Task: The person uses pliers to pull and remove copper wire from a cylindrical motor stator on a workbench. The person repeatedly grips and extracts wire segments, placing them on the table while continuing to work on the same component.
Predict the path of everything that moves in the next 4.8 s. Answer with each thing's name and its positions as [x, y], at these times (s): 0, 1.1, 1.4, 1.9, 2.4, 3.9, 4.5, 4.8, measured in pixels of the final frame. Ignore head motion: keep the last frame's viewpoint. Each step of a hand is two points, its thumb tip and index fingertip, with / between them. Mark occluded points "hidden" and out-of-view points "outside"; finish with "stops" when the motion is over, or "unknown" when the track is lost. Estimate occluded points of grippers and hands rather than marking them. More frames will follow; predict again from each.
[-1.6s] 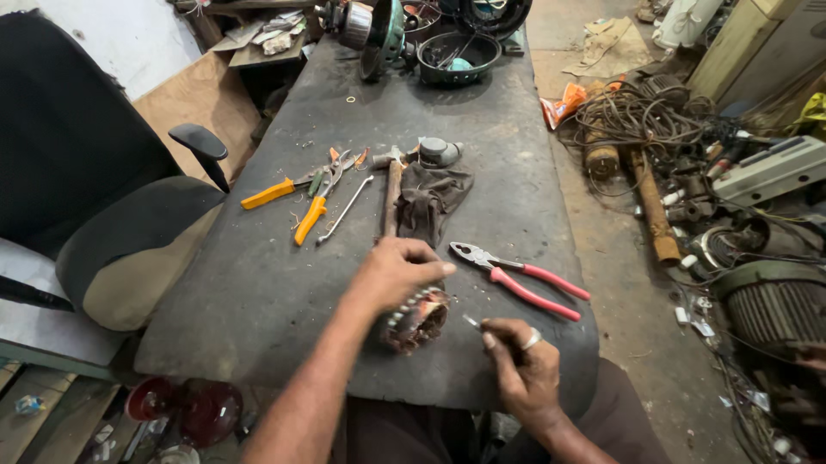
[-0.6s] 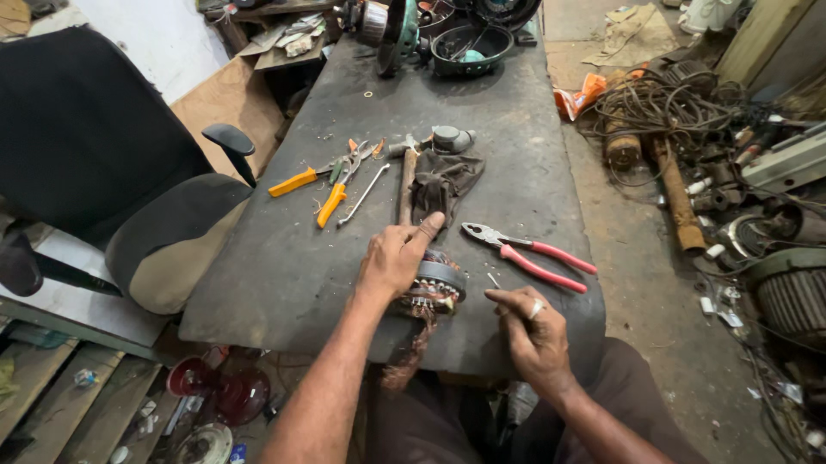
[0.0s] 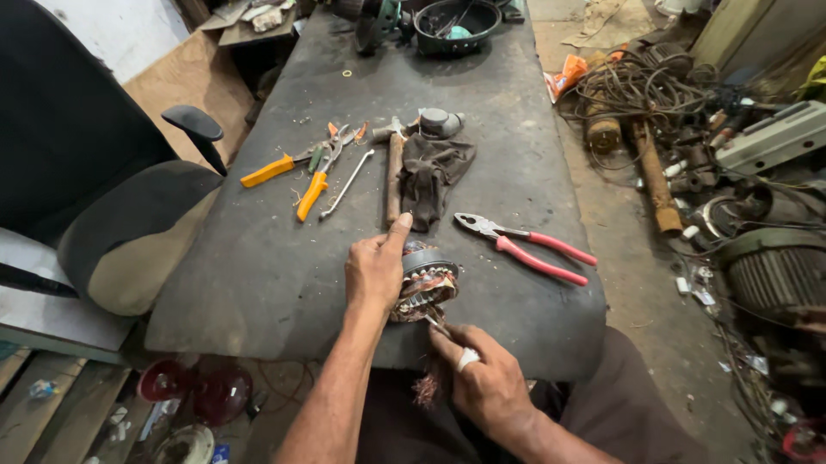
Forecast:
small green screwdriver: [440, 329] [461, 335] hidden hidden hidden [442, 299] [447, 290] [448, 286]
left hand: [406, 216]/[401, 251] [394, 230]/[396, 258] [400, 227]/[403, 255] [407, 223]/[408, 252] [414, 215]/[411, 245] [433, 218]/[416, 231] [434, 226]/[415, 227] [434, 214]/[419, 223]
right hand: [450, 356]/[431, 330] [479, 352]/[469, 331] [457, 320]/[449, 302] [452, 318]/[446, 312] [459, 329]/[448, 311] [444, 345]/[427, 308] [469, 311]/[463, 296] [463, 305]/[456, 288]

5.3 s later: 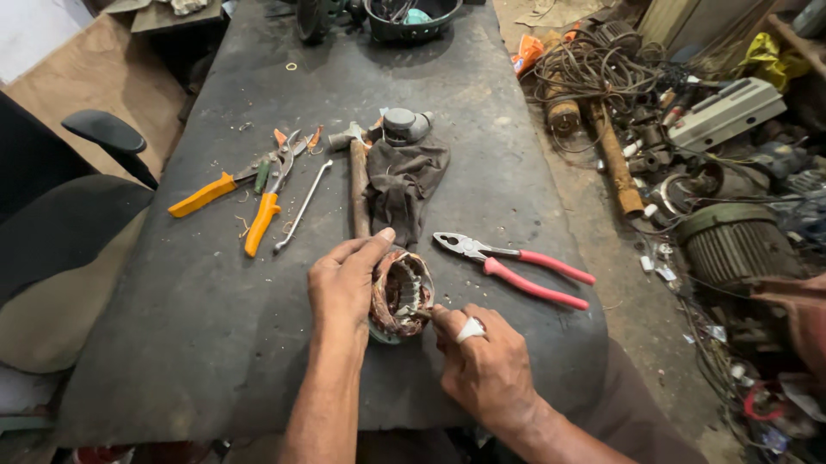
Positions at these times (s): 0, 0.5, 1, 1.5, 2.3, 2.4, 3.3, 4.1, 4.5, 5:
copper-wound motor stator: [399, 295] [409, 314] [408, 312] [421, 315] [402, 314] [401, 318] [412, 322] [408, 320] [405, 318] [408, 324]
red-handled pliers: [502, 263] [502, 263] [501, 264] [533, 357] [485, 378] [509, 389] [462, 410] [438, 390] [427, 381] [468, 413]
small green screwdriver: [429, 313] [496, 221] [463, 215] stops
left hand: [388, 229]/[390, 236] [409, 268]/[400, 261] [416, 271]/[411, 259] [440, 279]/[422, 263] [405, 265]/[403, 259] [403, 270]/[401, 259] [402, 270]/[412, 274] [394, 268]/[406, 270] [393, 262]/[406, 268] [393, 274]/[407, 276]
right hand: [454, 336]/[435, 318] [496, 221]/[498, 209] [518, 298]/[533, 261] [560, 415]/[551, 369] [517, 443]/[503, 416] [549, 455]/[524, 421] [492, 391]/[461, 397] [443, 424]/[438, 404] [451, 439]/[449, 393] [504, 417]/[473, 415]

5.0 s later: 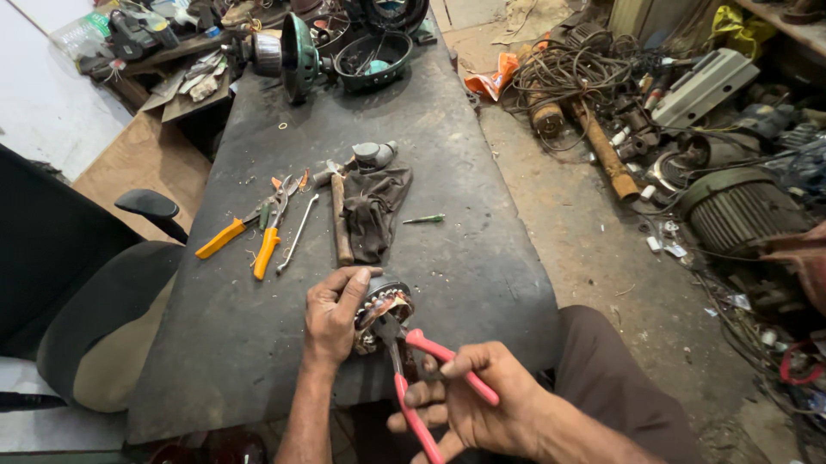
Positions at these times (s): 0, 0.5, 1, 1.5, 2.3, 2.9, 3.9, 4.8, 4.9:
left hand: [363, 273]/[378, 274] [380, 278]/[384, 274] [358, 277]/[373, 277] [353, 277]/[370, 274] [376, 280]/[381, 278] [346, 271]/[363, 272] [347, 285]/[364, 281] [349, 278]/[364, 275] [352, 278]/[366, 275]
right hand: [452, 367]/[428, 370] [436, 342]/[418, 349] [425, 406]/[421, 379] [446, 433]/[423, 390] [412, 369]/[401, 369] [431, 405]/[423, 369] [417, 371]/[407, 378] [431, 410]/[421, 366] [432, 412]/[420, 367]

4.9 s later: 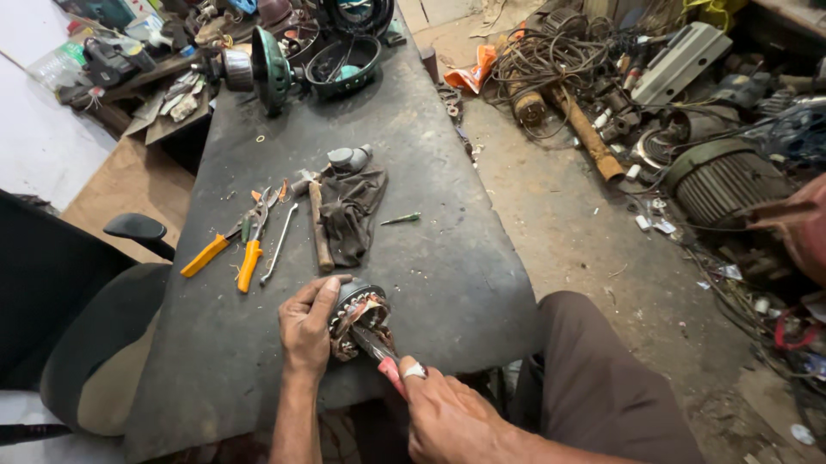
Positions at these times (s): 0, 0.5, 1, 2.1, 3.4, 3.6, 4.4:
red-handled pliers: [387, 365] [401, 372] [396, 365] [397, 375] [481, 297] [446, 263] [446, 263]
left hand: [331, 284]/[346, 279] [320, 295]/[338, 287] [331, 291]/[346, 285] [327, 266]/[345, 268] [332, 287]/[349, 282] [332, 284]/[345, 279] [336, 276]/[353, 273]
right hand: [419, 407]/[405, 365] [434, 384]/[405, 381] [419, 410]/[415, 354] [416, 396]/[418, 384] [511, 335]/[501, 304] [440, 320]/[422, 288] [403, 357]/[373, 330]

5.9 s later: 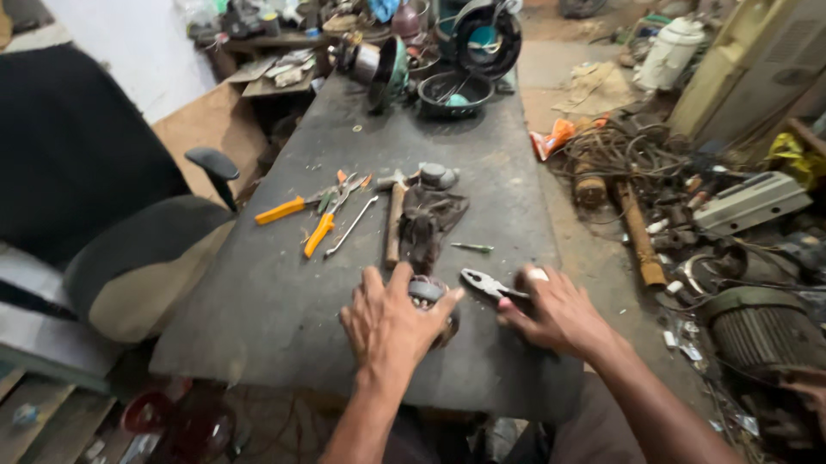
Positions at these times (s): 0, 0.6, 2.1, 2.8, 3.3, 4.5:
copper-wound motor stator: [430, 307] [426, 322] [425, 322] [421, 329] [415, 328] [417, 334]
red-handled pliers: [511, 299] [545, 377] [462, 404] [467, 394] [447, 399] [433, 398]
left hand: [457, 299]/[406, 273] [451, 292]/[420, 284] [443, 290]/[422, 287] [440, 302]/[420, 294] [428, 295]/[416, 288] [428, 306]/[413, 295]
right hand: [507, 320]/[518, 281] [546, 419]/[553, 399] outside/[465, 438] [508, 423]/[488, 421] [467, 463]/[456, 421] outside/[452, 413]

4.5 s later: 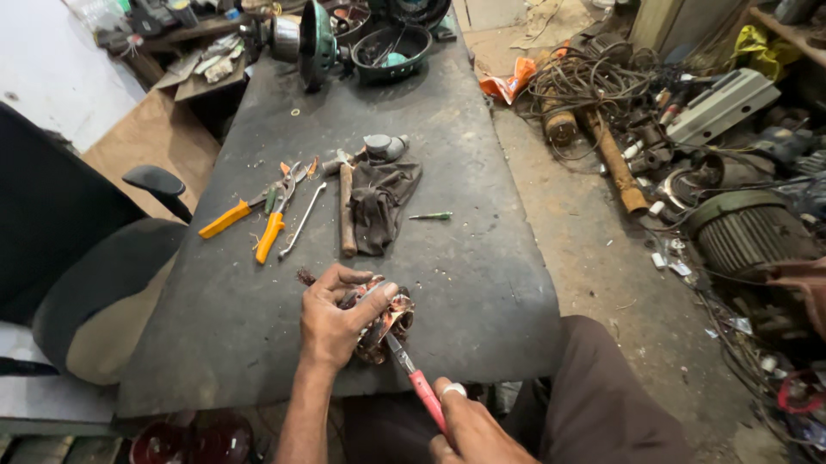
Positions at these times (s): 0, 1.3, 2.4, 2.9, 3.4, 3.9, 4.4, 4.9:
red-handled pliers: [417, 379] [457, 264] [457, 264] [457, 264] [457, 264] [457, 264] [457, 264] [482, 384]
small green screwdriver: [432, 217] [432, 225] [403, 328] [404, 326] [405, 323] [410, 284] [422, 234] [422, 234]
left hand: [389, 290]/[373, 282] [384, 282]/[376, 276] [367, 287]/[362, 277] [379, 275]/[371, 271] [372, 262]/[370, 267] [364, 265]/[365, 268] [356, 270]/[360, 270] [369, 273]/[370, 270]
right hand: [443, 441]/[443, 386] [433, 227]/[435, 218] [415, 342]/[411, 333] [427, 350]/[410, 335] [420, 333]/[404, 322] [425, 300]/[410, 290] [465, 262]/[477, 237] [530, 421]/[500, 394]

